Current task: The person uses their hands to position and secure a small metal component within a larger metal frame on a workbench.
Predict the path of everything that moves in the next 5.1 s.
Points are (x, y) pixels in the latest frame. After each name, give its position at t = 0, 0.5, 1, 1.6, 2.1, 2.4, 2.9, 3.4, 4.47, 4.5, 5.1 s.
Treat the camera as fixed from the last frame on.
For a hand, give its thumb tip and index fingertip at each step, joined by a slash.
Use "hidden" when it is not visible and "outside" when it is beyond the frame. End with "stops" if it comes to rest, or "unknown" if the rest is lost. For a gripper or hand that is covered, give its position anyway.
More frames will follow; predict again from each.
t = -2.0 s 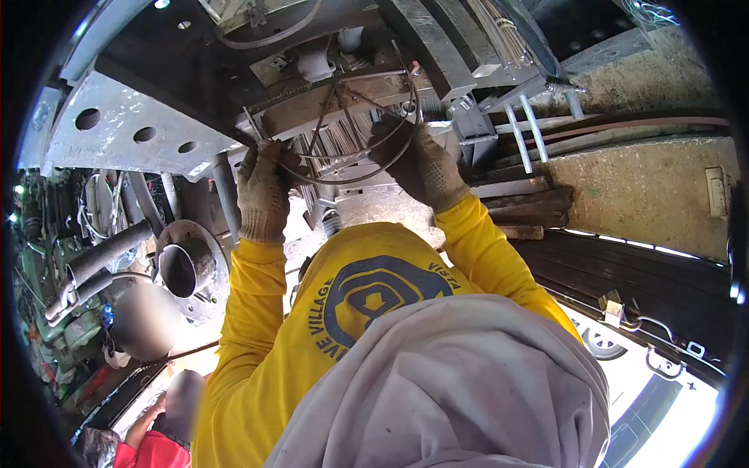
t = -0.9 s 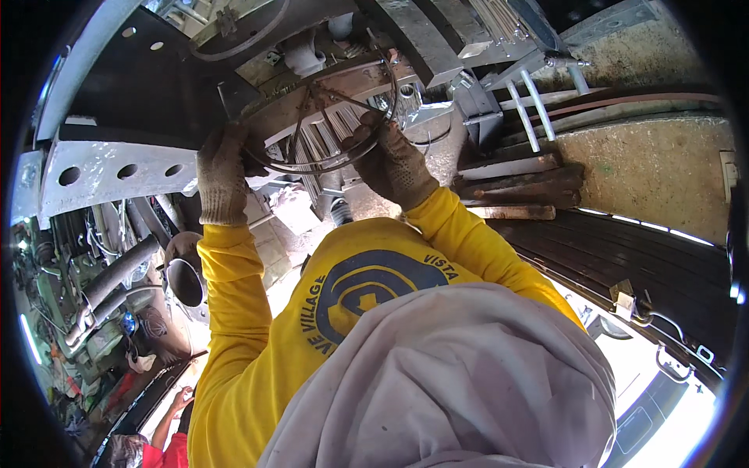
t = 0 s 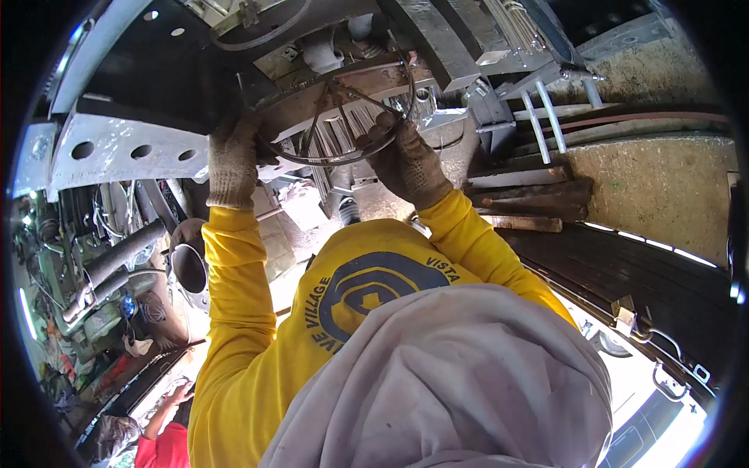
U-shaped bent steel rod: (334, 164) (334, 176) (349, 174) (354, 169) (347, 167) (346, 166) (350, 165) (346, 164) (344, 169) (347, 171) (371, 181)
left hand: (251, 108)/(265, 121) (252, 131)/(269, 136) (265, 144)/(280, 153) (322, 162)/(321, 146) (292, 147)/(318, 142) (303, 152)/(311, 140) (279, 144)/(291, 153) (269, 155)/(287, 148) (280, 156)/(303, 154) (284, 158)/(307, 154) (287, 183)/(303, 168)
right hand: (409, 128)/(386, 122) (415, 118)/(378, 116) (409, 120)/(384, 122) (416, 123)/(388, 121) (409, 127)/(386, 125) (393, 139)/(371, 131) (385, 141)/(376, 135) (381, 144)/(371, 139) (385, 139)/(371, 140) (388, 136)/(371, 139) (420, 133)/(407, 141)

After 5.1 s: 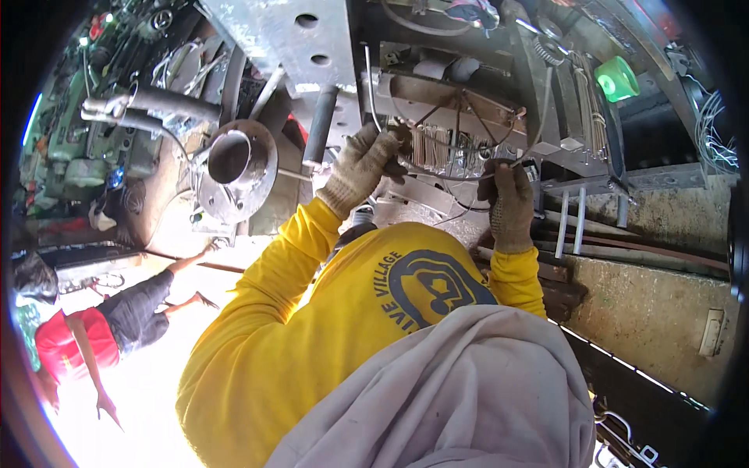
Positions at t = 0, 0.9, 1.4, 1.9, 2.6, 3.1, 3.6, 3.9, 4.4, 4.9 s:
U-shaped bent steel rod: (451, 178) (381, 233) (255, 161) (224, 157) (225, 152) hidden hidden hidden hidden hidden
left hand: (392, 136)/(404, 136) (318, 227)/(320, 219) (216, 212)/(222, 206) (198, 189)/(196, 182) (191, 183)/(197, 192) (236, 165)/(240, 155) (367, 226)/(361, 223) (363, 193)/(349, 191) (360, 201)/(349, 195) (363, 187)/(352, 189)
right hand: (503, 165)/(488, 166) (405, 207)/(394, 207) (252, 135)/(254, 140) (240, 129)/(244, 128) (273, 148)/(276, 143) (341, 203)/(340, 197) (406, 286)/(407, 287) (417, 313)/(416, 320) (420, 319)/(419, 326) (416, 321)/(417, 325)

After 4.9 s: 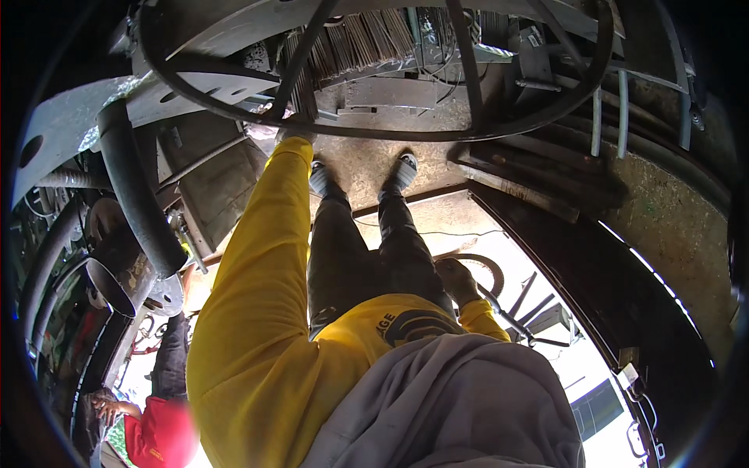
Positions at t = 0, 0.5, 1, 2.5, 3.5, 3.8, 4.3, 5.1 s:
long thin steel rod: hidden hidden (307, 113) (311, 136) (385, 169) (402, 187) (492, 154) (582, 203)
left hand: (311, 114)/(300, 121) (311, 113)/(305, 119) (313, 126)/(310, 130) (331, 196)/(328, 200) (343, 213)/(337, 209) (393, 203)/(403, 202) (520, 218)/(516, 170) outside
right hand: (436, 265)/(438, 264) (440, 264)/(441, 264) (448, 263)/(447, 264) (315, 155)/(329, 150) (420, 195)/(414, 188) (448, 183)/(440, 173) (494, 200)/(484, 183) (561, 273)/(580, 241)

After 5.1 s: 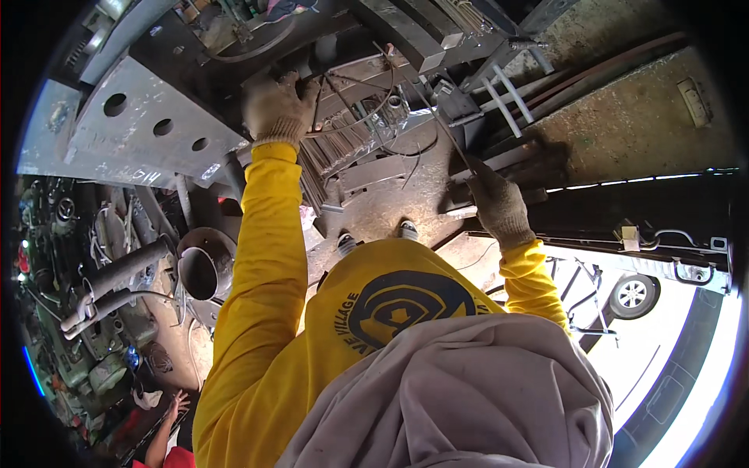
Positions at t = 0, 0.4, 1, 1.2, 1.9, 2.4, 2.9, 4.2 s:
long thin steel rod: (451, 138) (436, 118) (429, 107) (428, 107) (432, 113) (432, 114) (431, 114) (438, 139)
right hand: (472, 179)/(470, 158) (462, 169)/(456, 146) (457, 159)/(448, 136) (456, 160)/(447, 137) (468, 172)/(459, 149) (463, 168)/(453, 145) (460, 167)/(450, 142) (456, 155)/(433, 155)

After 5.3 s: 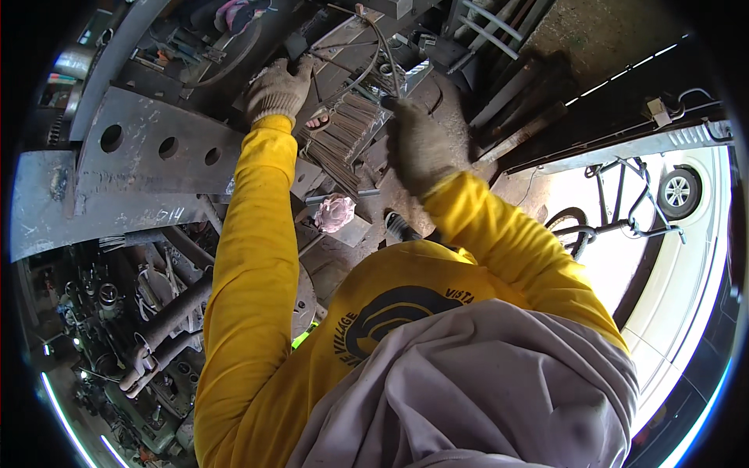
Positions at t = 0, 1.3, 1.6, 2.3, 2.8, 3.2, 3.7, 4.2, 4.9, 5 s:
long thin steel rod: (397, 99) (393, 90) (401, 84) (378, 85) (381, 69) (376, 71) (383, 54) (381, 67) (383, 55) (385, 52)
left hand: (307, 57)/(279, 60) (305, 61)/(278, 64) (304, 63)/(278, 65) (305, 68)/(281, 69) (305, 67)/(278, 69) (306, 66)/(278, 70) (305, 67)/(278, 70) (307, 69)/(281, 74) (303, 76)/(296, 70) (303, 73)/(296, 70)
right hand: (395, 107)/(381, 107) (387, 94)/(378, 92) (393, 87)/(391, 101) (372, 89)/(367, 83) (376, 69)/(364, 76) (370, 74)/(367, 74) (379, 56)/(362, 67) (374, 69)/(347, 83) (375, 81)/(361, 66) (375, 86)/(360, 69)

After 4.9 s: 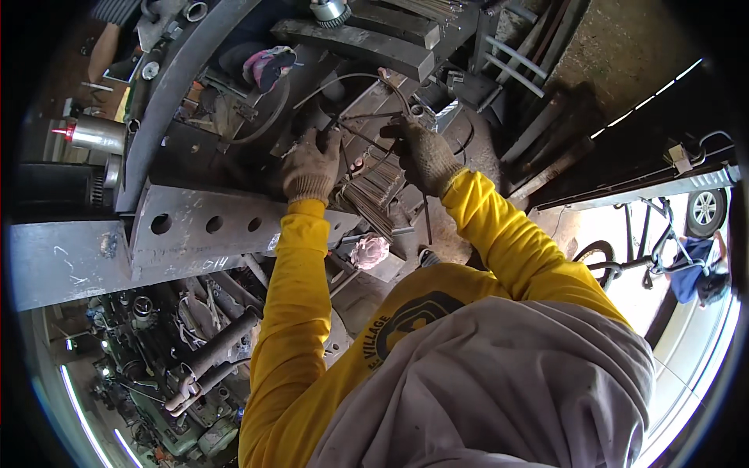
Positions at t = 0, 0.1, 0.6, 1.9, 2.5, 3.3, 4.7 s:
long thin steel rod: (410, 119) (412, 117) (409, 114) (406, 112) (410, 118) (414, 131) (489, 140)
left hand: (335, 141)/(328, 131) (335, 137)/(328, 131) (339, 132)/(315, 131) (334, 133)/(311, 132) (337, 132)/(316, 134) (326, 130)/(312, 126) (500, 176)/(484, 133)
right hand: (403, 148)/(389, 131) (404, 153)/(389, 133) (411, 116)/(380, 133) (404, 121)/(385, 133) (410, 121)/(383, 131) (407, 145)/(412, 146) (483, 147)/(473, 149)

